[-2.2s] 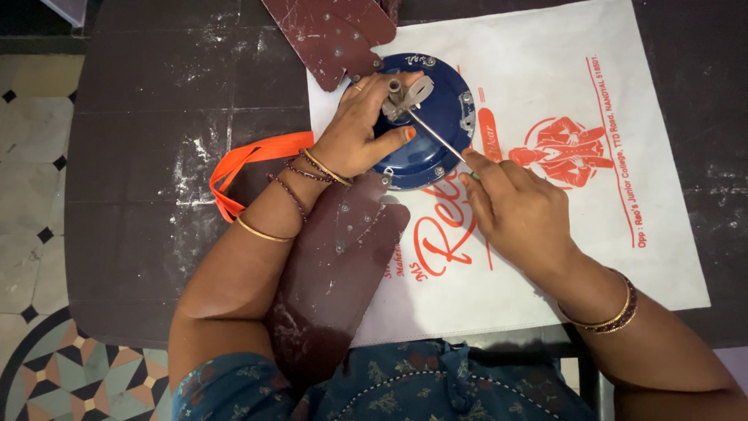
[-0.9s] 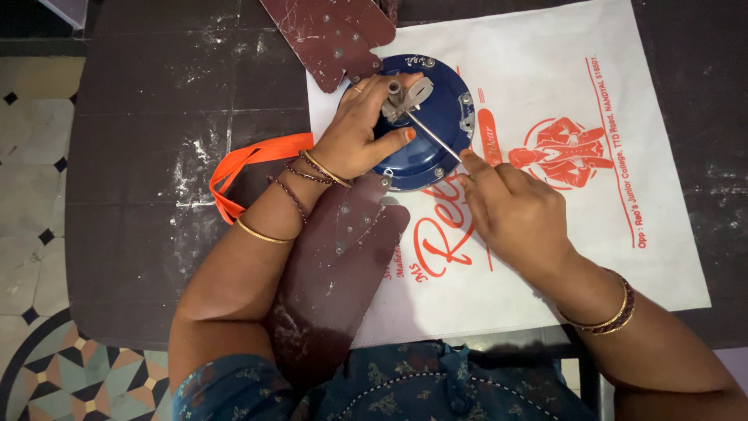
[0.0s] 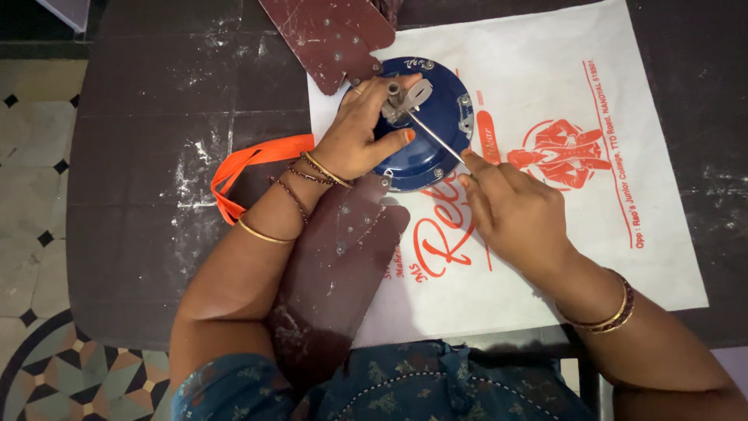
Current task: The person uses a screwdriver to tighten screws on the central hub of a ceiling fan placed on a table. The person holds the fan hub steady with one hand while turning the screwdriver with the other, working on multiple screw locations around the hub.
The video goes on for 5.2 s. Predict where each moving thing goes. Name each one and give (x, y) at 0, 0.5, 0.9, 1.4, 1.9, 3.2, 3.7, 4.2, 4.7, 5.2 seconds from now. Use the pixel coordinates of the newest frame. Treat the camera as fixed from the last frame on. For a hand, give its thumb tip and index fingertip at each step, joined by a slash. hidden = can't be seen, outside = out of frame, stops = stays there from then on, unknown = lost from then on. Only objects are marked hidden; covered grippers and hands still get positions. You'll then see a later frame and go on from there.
right hand: (466, 182)/(469, 155) (464, 184)/(459, 150) (464, 183)/(457, 151) (465, 185)/(459, 152) (469, 184)/(461, 154) (464, 188)/(455, 153) (468, 173)/(444, 161) (462, 183)/(465, 153) (457, 183)/(460, 154) (449, 183)/(450, 155)

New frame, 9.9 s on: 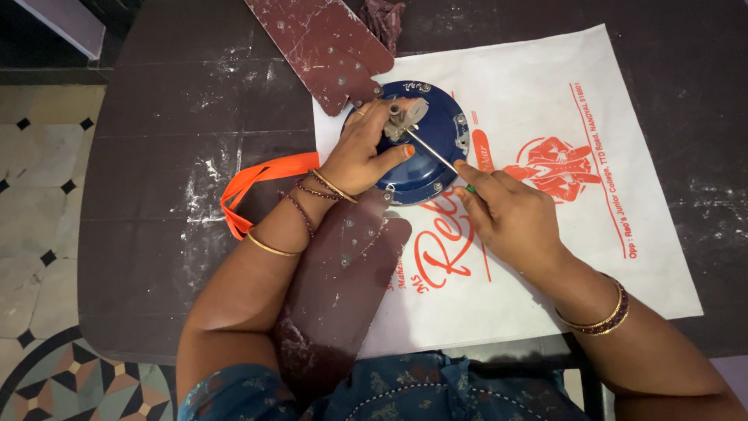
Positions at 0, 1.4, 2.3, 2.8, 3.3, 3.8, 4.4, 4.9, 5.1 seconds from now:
ceiling fan with blue hub and maroon blades: (408, 141) (408, 148) (410, 147) (411, 138) (424, 134) stops
green-handled screwdriver: (458, 174) (496, 185) (567, 121) (516, 142) (464, 128) (452, 127) stops
left hand: (410, 151)/(412, 104) (406, 155)/(401, 113) (384, 143)/(412, 93) (421, 197)/(403, 133) (423, 198)/(412, 125) (423, 194)/(425, 140) stops
right hand: (459, 192)/(460, 165) (513, 207)/(510, 180) (588, 140)/(565, 114) (546, 120)/(532, 115) (472, 114)/(484, 71) (460, 116)/(469, 71) stops

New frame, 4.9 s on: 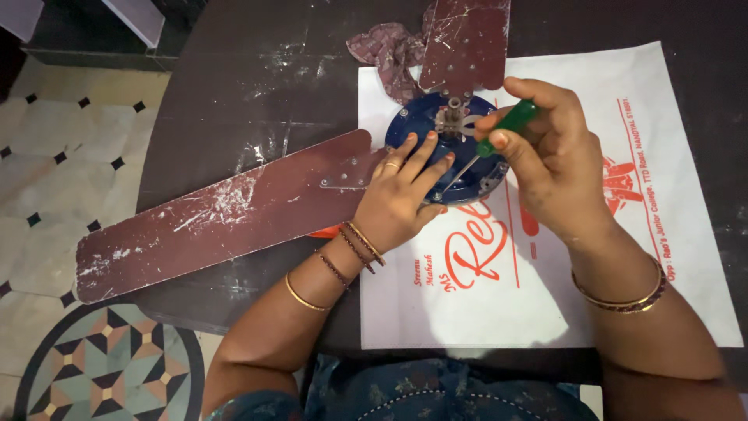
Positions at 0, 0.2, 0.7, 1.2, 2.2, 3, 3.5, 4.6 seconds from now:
green-handled screwdriver: (484, 150) (482, 150) (479, 151) (474, 164) (461, 176) (479, 174) (467, 187) (456, 187)
left hand: (444, 213)/(449, 159) (444, 212)/(450, 160) (445, 213)/(450, 158) (444, 213)/(449, 158) (434, 217)/(443, 176) (456, 218)/(449, 169) (449, 223)/(448, 166) (448, 229)/(450, 174)
right hand: (496, 136)/(512, 88) (492, 136)/(509, 89) (488, 139)/(504, 90) (476, 151)/(494, 122) (479, 144)/(461, 177) (532, 111)/(511, 156) (525, 124)/(509, 179) (481, 120)/(489, 165)

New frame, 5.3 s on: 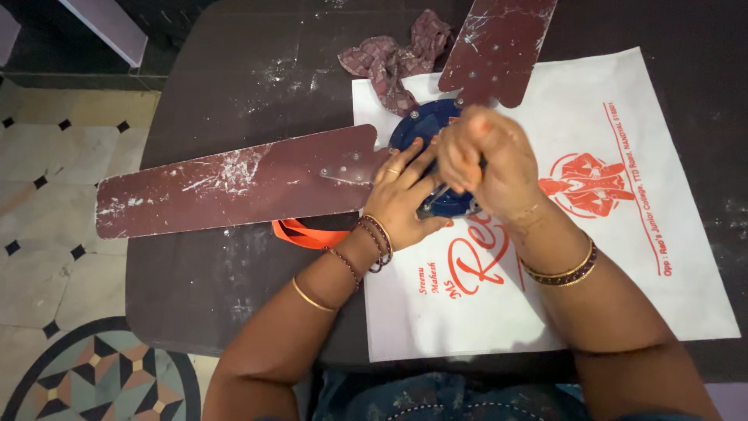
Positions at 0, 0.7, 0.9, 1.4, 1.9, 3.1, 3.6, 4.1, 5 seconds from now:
ceiling fan with blue hub and maroon blades: (444, 157) (439, 160) (439, 160) (444, 165) (458, 165) (489, 163) (491, 155) stops
green-handled screwdriver: (450, 185) (462, 171) (481, 144) (512, 150) (530, 159) (651, 144) (643, 142) (637, 141) (624, 138)
left hand: (448, 226)/(449, 172) (443, 226)/(434, 163) (443, 231)/(434, 160) (457, 173)/(419, 118) (474, 149)/(448, 116) (489, 157)/(473, 106) (522, 223)/(529, 197) (523, 219)/(531, 192) (515, 219)/(534, 195)
right hand: (485, 124)/(473, 162) (483, 106)/(463, 150) (479, 114)/(471, 139) (494, 153)/(499, 170) (516, 168)/(515, 184) outside/(686, 127) outside/(689, 139) outside/(673, 138) (735, 95)/(650, 136)

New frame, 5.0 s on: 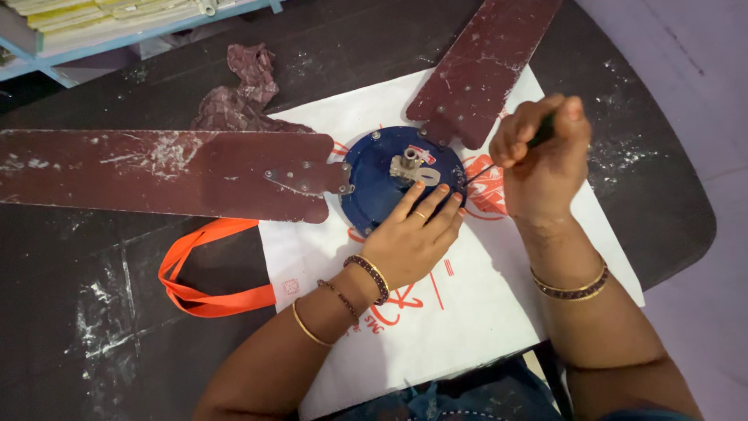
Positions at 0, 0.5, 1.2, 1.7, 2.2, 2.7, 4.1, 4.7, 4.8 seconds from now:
green-handled screwdriver: (512, 153) (501, 138) (506, 160) (486, 145) (491, 150) (492, 146) (483, 157) (489, 150) (491, 147)
right hand: (581, 104)/(531, 146) (561, 76)/(530, 141) (553, 86)/(533, 123) (541, 92)/(509, 96) (551, 89)/(521, 147) (562, 104)/(512, 126) (548, 104)/(520, 148) (543, 80)/(525, 132) (544, 70)/(532, 126)

